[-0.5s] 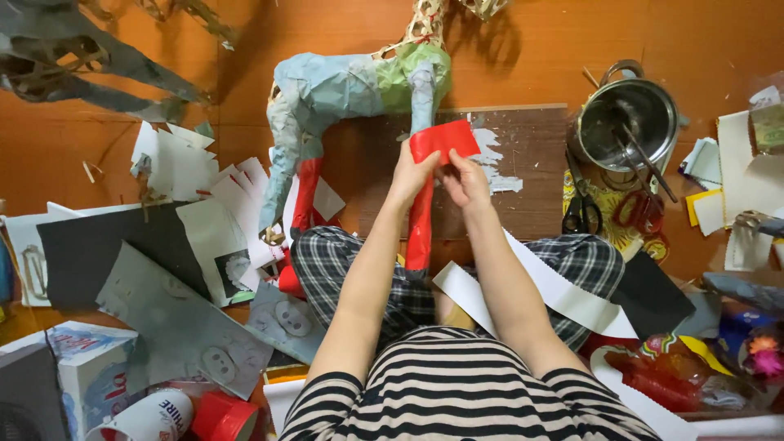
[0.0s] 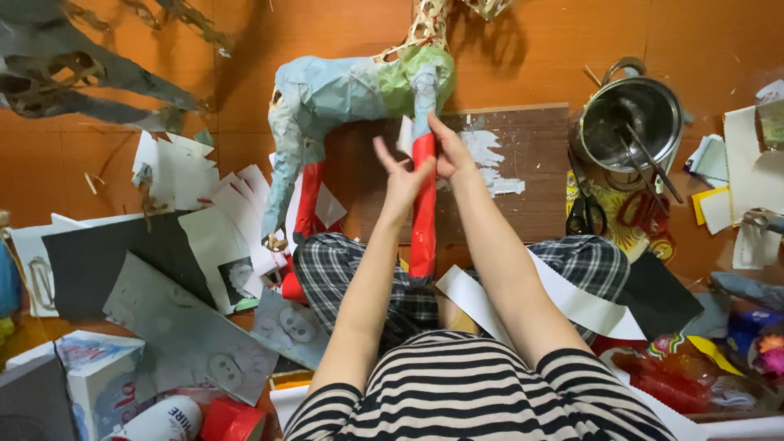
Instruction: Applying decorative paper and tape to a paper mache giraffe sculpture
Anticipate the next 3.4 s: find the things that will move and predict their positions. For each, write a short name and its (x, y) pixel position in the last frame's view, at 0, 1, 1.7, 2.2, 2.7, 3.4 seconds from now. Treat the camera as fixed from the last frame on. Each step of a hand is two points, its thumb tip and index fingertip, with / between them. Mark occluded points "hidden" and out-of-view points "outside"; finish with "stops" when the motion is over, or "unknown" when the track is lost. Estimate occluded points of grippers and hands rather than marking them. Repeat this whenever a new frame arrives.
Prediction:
paper mache giraffe sculpture: (370, 91) (374, 86) (371, 81) (368, 78) (368, 72) (365, 68)
red paper piece with white back: (419, 145) (424, 136) (419, 131) (419, 128) (428, 122) (422, 112)
thin glue brush: (641, 173) (652, 138) (435, 138) (418, 171) (627, 133) (627, 133)
left hand: (433, 160)/(377, 140) (418, 124)/(413, 118) (400, 118)/(407, 107) (374, 113)/(406, 101) (445, 116)/(412, 93) (378, 133)/(364, 100)
right hand: (430, 110)/(416, 120) (625, 154)/(625, 162) (460, 174)/(446, 161) (455, 212)/(442, 186) (556, 174)/(545, 156) (423, 128)/(440, 117)

